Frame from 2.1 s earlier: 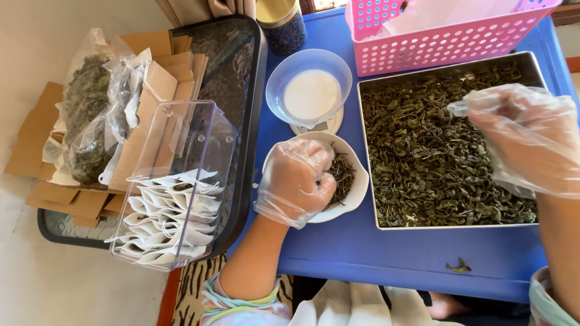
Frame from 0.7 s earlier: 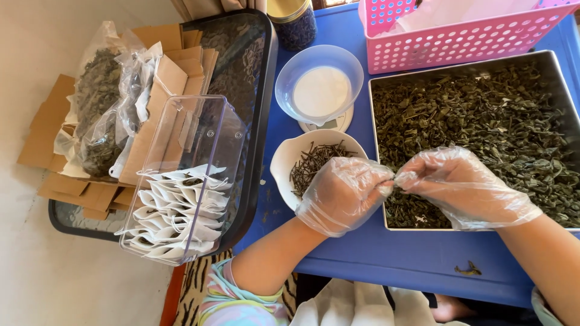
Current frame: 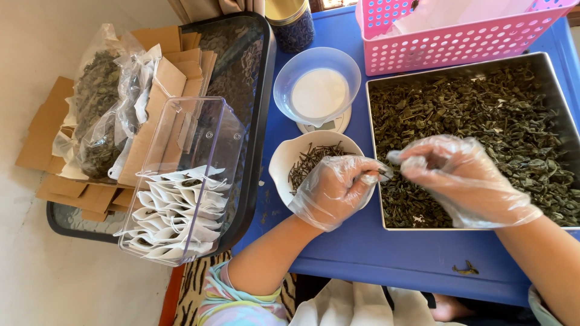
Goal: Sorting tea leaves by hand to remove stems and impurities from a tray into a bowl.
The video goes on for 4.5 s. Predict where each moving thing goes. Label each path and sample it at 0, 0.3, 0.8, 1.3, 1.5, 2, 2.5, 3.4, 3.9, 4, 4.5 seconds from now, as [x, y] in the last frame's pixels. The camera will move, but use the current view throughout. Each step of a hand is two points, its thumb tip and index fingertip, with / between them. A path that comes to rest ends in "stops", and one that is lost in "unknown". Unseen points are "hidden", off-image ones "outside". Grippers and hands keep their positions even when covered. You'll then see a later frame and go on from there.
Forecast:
left hand: [373, 173]/[383, 167] [385, 185]/[391, 185] [339, 166]/[349, 158] [322, 167]/[339, 162] [333, 166]/[347, 164] [340, 169]/[352, 168] [353, 173]/[363, 164] [344, 176]/[321, 183] [343, 162]/[335, 170] [343, 163]/[336, 170] [355, 170]/[355, 163]
right hand: [407, 172]/[401, 162] [391, 184]/[392, 187] [471, 113]/[474, 119] [470, 123]/[465, 104] [441, 170]/[430, 139] [462, 111]/[437, 102] [440, 120]/[440, 119] [424, 142]/[425, 118] [437, 133]/[430, 126] [435, 142]/[430, 124] [434, 123]/[429, 124]

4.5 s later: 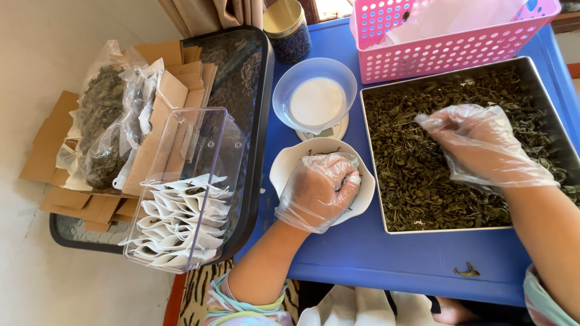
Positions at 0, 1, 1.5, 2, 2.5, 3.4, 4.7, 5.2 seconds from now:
right hand: [430, 127]/[425, 128] [432, 131]/[425, 131] [416, 146]/[417, 140] [419, 161]/[406, 129] [485, 100]/[488, 93] [479, 100]/[480, 102] [415, 199]/[397, 174] [486, 111]/[483, 80]

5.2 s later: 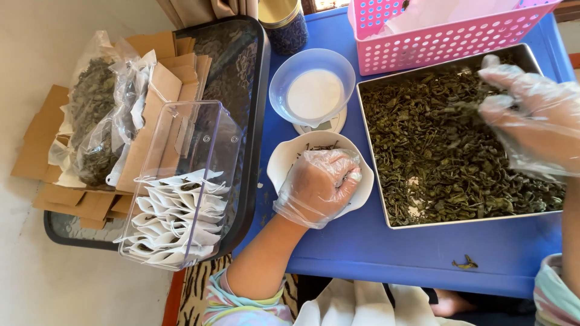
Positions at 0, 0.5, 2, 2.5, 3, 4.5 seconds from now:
left hand: [355, 171]/[356, 166] [356, 174]/[356, 164] [319, 168]/[332, 161] [317, 164]/[338, 158] [327, 166]/[341, 161] [377, 192]/[391, 179]
right hand: [486, 104]/[483, 72] [427, 153]/[422, 140] [483, 100]/[476, 98] [445, 144]/[432, 121] [443, 119]/[442, 119] [411, 167]/[403, 162]

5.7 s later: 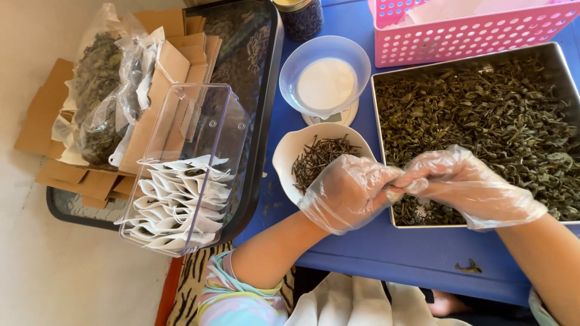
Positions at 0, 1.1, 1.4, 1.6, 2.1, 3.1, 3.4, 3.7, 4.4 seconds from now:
left hand: [401, 188]/[403, 176] [341, 162]/[352, 157] [356, 166]/[365, 157] [365, 167]/[375, 156] [369, 171]/[380, 157] [374, 172]/[384, 160] [374, 172]/[383, 162] [376, 173]/[383, 166] [377, 175]/[389, 166]
right hand: [411, 189]/[399, 185] [439, 148]/[436, 146] [447, 139]/[443, 134] [443, 148]/[439, 139] [458, 135]/[455, 118] [518, 100]/[518, 87] [500, 107]/[483, 104] [460, 150]/[446, 131] [435, 149]/[435, 154]

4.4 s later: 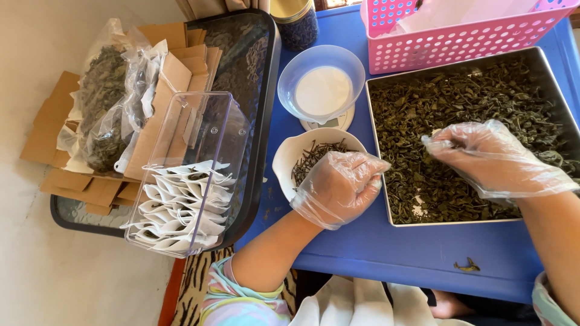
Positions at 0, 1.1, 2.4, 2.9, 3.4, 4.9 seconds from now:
left hand: [375, 175]/[387, 165] [375, 175]/[387, 167] [378, 176]/[387, 169] [378, 178]/[386, 172] [378, 179]/[386, 172] [371, 172]/[365, 172]
right hand: [431, 149]/[431, 155] [433, 162]/[430, 145] [432, 159]/[434, 151] [456, 132]/[451, 124] [418, 160]/[428, 152] [410, 171]/[415, 165]

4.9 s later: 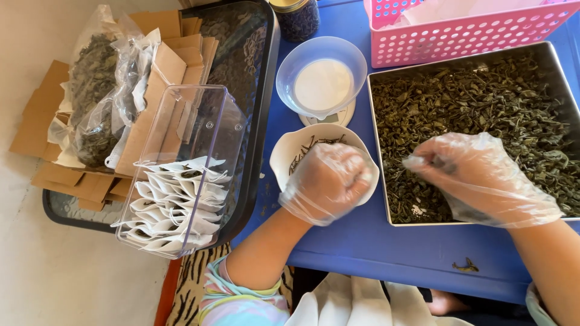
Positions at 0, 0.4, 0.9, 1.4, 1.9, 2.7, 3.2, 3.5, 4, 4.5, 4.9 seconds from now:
dried tea leaf with stem: hidden hidden hidden hidden [406, 165] [399, 177] [402, 179] [402, 180] hidden hidden hidden
left hand: [369, 171]/[364, 170] [341, 167]/[349, 153] [397, 191]/[395, 169] [376, 181]/[389, 171] [392, 182]/[397, 160] [395, 178]/[401, 170] [395, 179]/[403, 171] [395, 178]/[406, 167] [362, 166]/[370, 154] [325, 155]/[337, 136] [396, 212]/[408, 197]
right hand: [411, 169]/[415, 163] [408, 169]/[416, 168] [409, 168]/[409, 175] [397, 184]/[400, 166] [415, 163]/[410, 163] [404, 177]/[404, 174] [408, 176]/[407, 179] [409, 180]/[406, 176] [453, 134]/[452, 135] [480, 109]/[480, 103] [412, 209]/[393, 148]

